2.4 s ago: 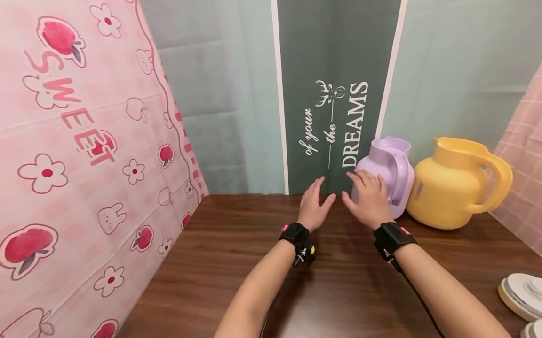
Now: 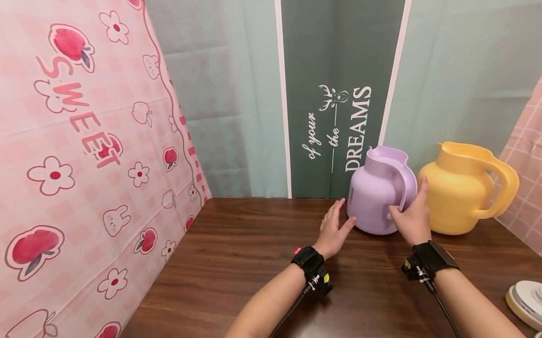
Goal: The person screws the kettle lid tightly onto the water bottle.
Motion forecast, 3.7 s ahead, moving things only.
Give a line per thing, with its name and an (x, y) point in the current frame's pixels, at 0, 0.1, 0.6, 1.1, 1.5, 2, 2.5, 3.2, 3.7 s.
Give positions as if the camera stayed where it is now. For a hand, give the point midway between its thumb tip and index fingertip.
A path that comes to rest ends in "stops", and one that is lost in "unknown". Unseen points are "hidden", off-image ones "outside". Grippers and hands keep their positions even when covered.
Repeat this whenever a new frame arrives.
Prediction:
purple kettle: (379, 192) (377, 194) (370, 203) (353, 211) (342, 222) (327, 235) (318, 247) (309, 267) (307, 270)
left hand: (357, 208) (356, 207) (344, 204) (328, 198) (316, 199) (308, 211) (300, 229) (290, 256) (286, 264)
right hand: (421, 193) (421, 194) (415, 198) (404, 201) (387, 208) (370, 222) (360, 231) (355, 255) unknown

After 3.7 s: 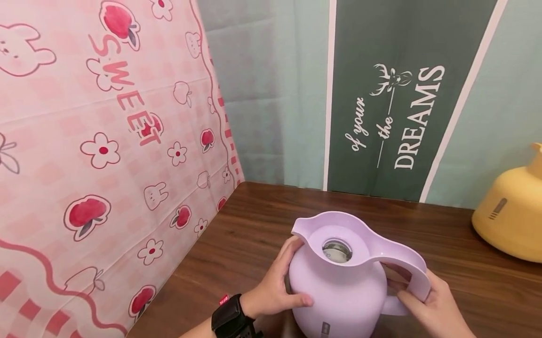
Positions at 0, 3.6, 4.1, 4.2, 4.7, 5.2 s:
purple kettle lid: hidden hidden (519, 269) (509, 260) (457, 217) (406, 211)
left hand: (315, 271) (316, 279) (317, 280) stops

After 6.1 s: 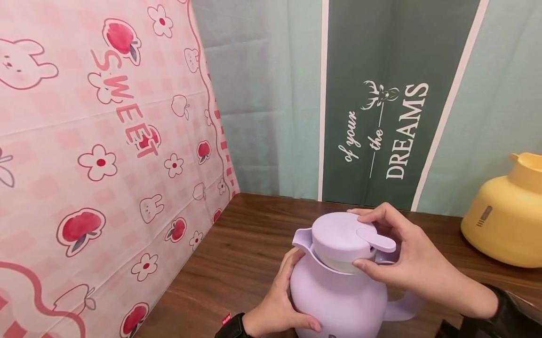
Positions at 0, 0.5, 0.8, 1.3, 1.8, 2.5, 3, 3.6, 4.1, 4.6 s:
right hand: (366, 250) (363, 254) (365, 252) (362, 254) (346, 258) (360, 248) (353, 249) (347, 249) (345, 251) (342, 254)

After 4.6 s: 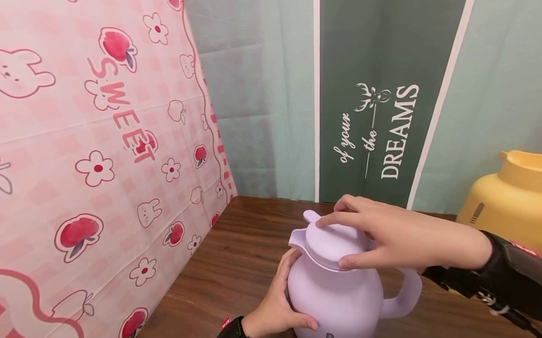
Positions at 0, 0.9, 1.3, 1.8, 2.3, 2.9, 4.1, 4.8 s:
right hand: (336, 251) (345, 249) (346, 246) (342, 247) (331, 249) (342, 252) (335, 253) (333, 256)

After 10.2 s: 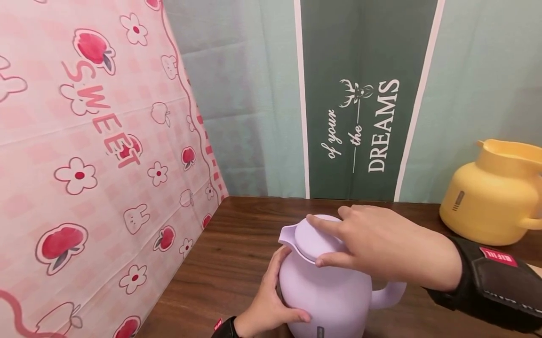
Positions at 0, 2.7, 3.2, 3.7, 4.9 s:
purple kettle: (325, 284) (327, 279) (331, 269) (334, 258) (338, 227)
purple kettle lid: (324, 237) (327, 233) (330, 222) (334, 210) (339, 183)
left hand: (306, 281) (293, 318) (299, 312) (309, 301) (319, 257)
right hand: (320, 247) (378, 335) unknown

